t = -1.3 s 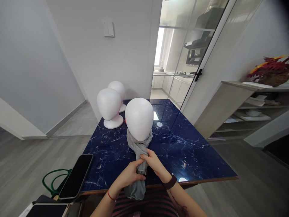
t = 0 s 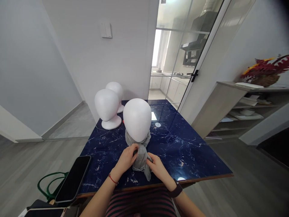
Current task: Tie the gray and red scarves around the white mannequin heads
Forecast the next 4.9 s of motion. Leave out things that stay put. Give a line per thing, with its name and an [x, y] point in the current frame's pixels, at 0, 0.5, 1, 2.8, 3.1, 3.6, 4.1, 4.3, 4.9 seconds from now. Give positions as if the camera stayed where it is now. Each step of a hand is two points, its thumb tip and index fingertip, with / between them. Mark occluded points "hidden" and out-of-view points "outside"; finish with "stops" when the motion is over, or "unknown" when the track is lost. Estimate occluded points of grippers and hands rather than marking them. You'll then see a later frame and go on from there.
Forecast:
gray scarf: [140, 154] [141, 155] [141, 154] [140, 154] [140, 152] [139, 148] [138, 145] stops
left hand: [136, 153]/[141, 148] [137, 152]/[143, 148] [140, 153]/[143, 143] [135, 151]/[134, 145] [134, 149]/[133, 148] [132, 152]/[132, 150] [127, 147]/[128, 147] [127, 148]/[128, 150] [126, 150]/[126, 154]
right hand: [145, 158]/[144, 162] [143, 156]/[144, 161] [146, 147]/[144, 149] [141, 148]/[138, 151] [141, 151]/[139, 153] [145, 143]/[143, 145] [147, 140]/[145, 142] [149, 139]/[146, 139] [150, 138]/[148, 137]

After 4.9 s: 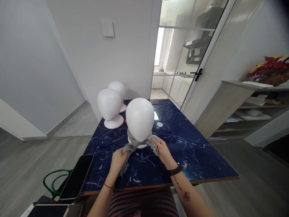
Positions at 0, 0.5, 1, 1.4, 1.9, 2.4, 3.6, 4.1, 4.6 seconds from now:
gray scarf: [140, 143] [143, 153] [143, 155] [144, 156] [143, 154] [143, 154] [168, 122] [170, 113] [168, 111]
white mannequin head: [140, 121] [140, 121] [140, 121] [140, 121] [140, 121] [139, 121] [173, 99] [174, 94] [170, 94]
left hand: [128, 150]/[128, 154] [139, 155]/[140, 156] [136, 147]/[134, 149] [144, 151]/[142, 155] [128, 146]/[127, 137] [134, 147]/[133, 136] unknown
right hand: [152, 138]/[150, 137] [143, 158]/[143, 149] [146, 148]/[146, 149] [147, 145]/[147, 149] [152, 144]/[152, 131] [143, 143]/[144, 131] [171, 112]/[172, 109] unknown

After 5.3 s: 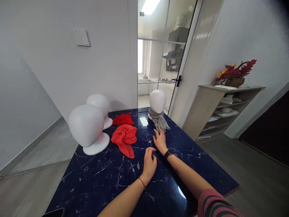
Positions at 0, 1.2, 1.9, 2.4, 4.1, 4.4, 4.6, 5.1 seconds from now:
white mannequin head: [88, 128] [88, 128] [88, 128] [88, 128] [100, 127] [109, 131] [116, 133] [122, 133]
coral-red scarf: [125, 138] [125, 138] [125, 138] [125, 138] [131, 136] [149, 136] [154, 137] [154, 138]
left hand: [153, 157]/[157, 152] [148, 172]/[156, 169] [148, 171]/[155, 168] [137, 161]/[141, 158] [113, 143]/[96, 143] unknown
right hand: [155, 136]/[154, 131] [143, 149]/[142, 149] [143, 150]/[142, 151] [143, 152]/[141, 153] [128, 147]/[126, 138] [144, 143]/[145, 136] [149, 143]/[150, 135] [149, 145]/[149, 138]

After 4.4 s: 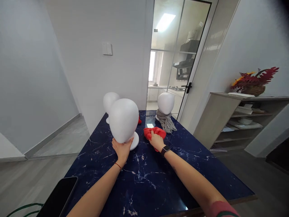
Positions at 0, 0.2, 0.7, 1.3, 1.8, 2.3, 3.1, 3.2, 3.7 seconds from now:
white mannequin head: [120, 121] [125, 123] [131, 124] [134, 124] stops
coral-red scarf: [155, 133] [160, 135] [160, 135] [160, 134] [160, 135] [160, 134] [162, 132] [160, 136] [156, 158]
right hand: [150, 138]/[151, 132] [154, 139]/[156, 132] [155, 140]/[155, 134] [155, 141]/[155, 135] [155, 141]/[155, 135] [158, 139]/[156, 134] [160, 142]/[159, 140] [157, 150]/[154, 149] [162, 157]/[164, 146]

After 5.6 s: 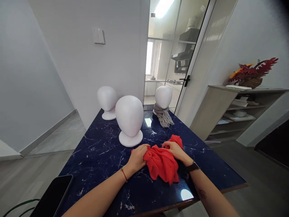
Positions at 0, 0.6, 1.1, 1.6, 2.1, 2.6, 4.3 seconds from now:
coral-red scarf: [163, 161] [171, 151] [166, 153] [171, 153] [166, 155] [170, 140] [147, 129]
left hand: [146, 156]/[151, 152] [147, 158]/[150, 155] [144, 155]/[148, 152] [143, 154]/[145, 152] [143, 153]/[146, 148] [144, 153]/[147, 143] [58, 134]/[47, 157]
right hand: [161, 147]/[163, 149] [204, 132]/[201, 132] [167, 146]/[164, 143] [207, 141]/[207, 135] [169, 138]/[172, 126] [177, 137]/[174, 132] [210, 125]/[202, 132]

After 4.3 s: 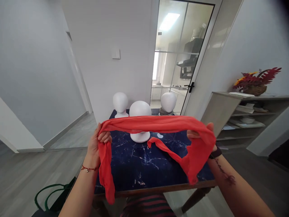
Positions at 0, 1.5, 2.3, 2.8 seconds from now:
coral-red scarf: [156, 124] [160, 127] [158, 139] [156, 145]
right hand: [201, 124]/[195, 129] [160, 114]/[162, 115] [156, 128]/[153, 129] [149, 138]/[148, 140]

